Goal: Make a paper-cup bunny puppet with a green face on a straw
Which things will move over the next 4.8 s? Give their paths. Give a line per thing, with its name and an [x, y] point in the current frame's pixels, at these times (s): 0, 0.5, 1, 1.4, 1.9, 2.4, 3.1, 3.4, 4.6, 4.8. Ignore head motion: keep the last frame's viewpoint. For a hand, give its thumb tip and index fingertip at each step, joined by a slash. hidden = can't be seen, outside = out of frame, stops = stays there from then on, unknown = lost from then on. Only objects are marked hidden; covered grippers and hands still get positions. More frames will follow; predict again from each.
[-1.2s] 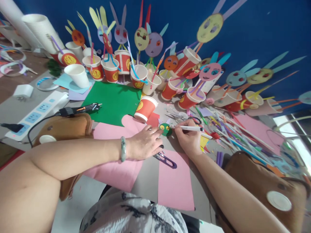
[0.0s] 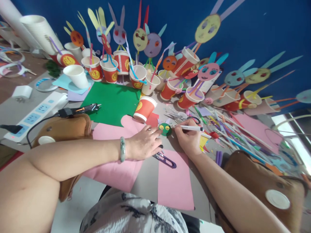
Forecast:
white marker pen: [190, 128] [191, 128] [198, 130] [203, 130] [203, 134] [199, 135] hidden hidden hidden [260, 165]
red paper cup: [145, 109] [145, 109] [145, 109] [145, 109] [145, 109] [145, 109] [145, 109] [145, 109] [150, 105] [145, 107]
black pen cap: [161, 146] [161, 147] [161, 147] [162, 143] [162, 134] [163, 135] [175, 125] [175, 129] [187, 124] [193, 128]
left hand: [163, 149]/[157, 143] [163, 149]/[158, 143] [163, 149]/[157, 144] [164, 145]/[160, 143] [162, 136]/[163, 136] [165, 137]/[162, 138] [177, 122]/[166, 127] [172, 116]/[168, 124] [165, 109]/[166, 100] [156, 104]/[153, 90]
right hand: [177, 126]/[180, 128] [178, 126]/[180, 129] [183, 124]/[185, 128] [184, 124]/[186, 126] [184, 128]/[187, 132] [176, 129]/[179, 133] [207, 122]/[195, 124] [192, 133]/[189, 134] [203, 133]/[196, 131] [208, 133]/[206, 133]

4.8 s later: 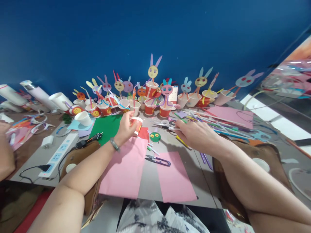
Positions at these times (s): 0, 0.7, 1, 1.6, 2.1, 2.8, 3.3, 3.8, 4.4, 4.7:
white marker pen: [173, 133] [168, 143] stops
red paper cup: [137, 126] [139, 122] [139, 124] [139, 121] [147, 130] [143, 125] [143, 122] [141, 123] stops
purple thread snips: [159, 161] [159, 161] [159, 161] [156, 159] [155, 159] [151, 148] [150, 145] [151, 141] stops
black pen cap: [165, 129] [164, 139] [164, 137] stops
left hand: [138, 121]/[134, 113] [143, 126]/[134, 114] [142, 124]/[139, 116] [140, 122]/[141, 120] [150, 138]/[143, 119] [143, 123]/[143, 122] [139, 118]/[143, 118] [136, 117]/[143, 118] [138, 118]/[147, 124] [137, 119]/[147, 123]
right hand: [177, 129]/[179, 130] [174, 144]/[175, 144] [175, 141]/[175, 141] [161, 160]/[163, 158] [167, 161]/[160, 160] [152, 146]/[153, 151] [151, 143]/[153, 150] [151, 141]/[156, 148] [151, 139]/[157, 148] [151, 139]/[156, 148]

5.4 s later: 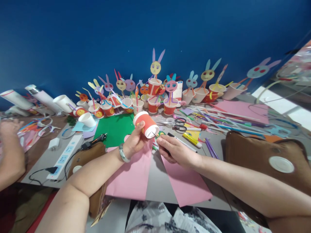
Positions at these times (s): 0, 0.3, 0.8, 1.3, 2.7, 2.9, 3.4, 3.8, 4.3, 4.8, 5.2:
purple thread snips: [160, 143] [159, 140] [161, 143] [159, 137] [160, 137] [167, 145] [160, 137] [158, 135] [158, 138] [163, 146] [163, 145]
left hand: [145, 119]/[151, 123] [147, 122]/[149, 125] [147, 122]/[150, 127] [147, 122]/[149, 125] [148, 124]/[150, 126] [148, 124]/[149, 126] [149, 124]/[150, 129] [141, 117]/[146, 119] [140, 115]/[149, 119] [143, 119]/[151, 123] [145, 120]/[152, 124]

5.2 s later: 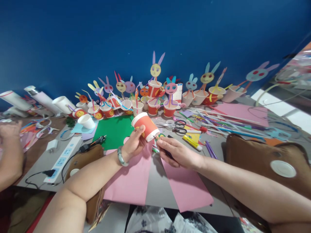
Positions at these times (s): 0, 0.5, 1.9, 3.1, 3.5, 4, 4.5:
red paper cup: [145, 127] hidden [154, 133] [149, 129] [150, 130] stops
purple thread snips: [163, 148] [159, 142] [171, 134] [160, 136] [160, 136] [162, 139] [163, 140]
right hand: [157, 139]/[162, 149] [156, 142]/[163, 149] [163, 136]/[167, 140] [160, 136]/[164, 148] [160, 136]/[163, 149] [161, 135]/[165, 149] [162, 135]/[166, 148]

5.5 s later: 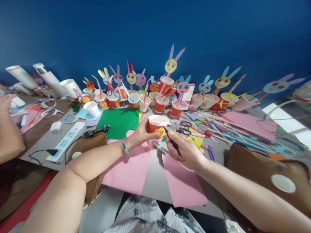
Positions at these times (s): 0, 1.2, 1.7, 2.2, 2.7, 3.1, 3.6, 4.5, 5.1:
purple thread snips: [172, 139] [169, 137] [169, 137] [168, 136] [167, 134] stops

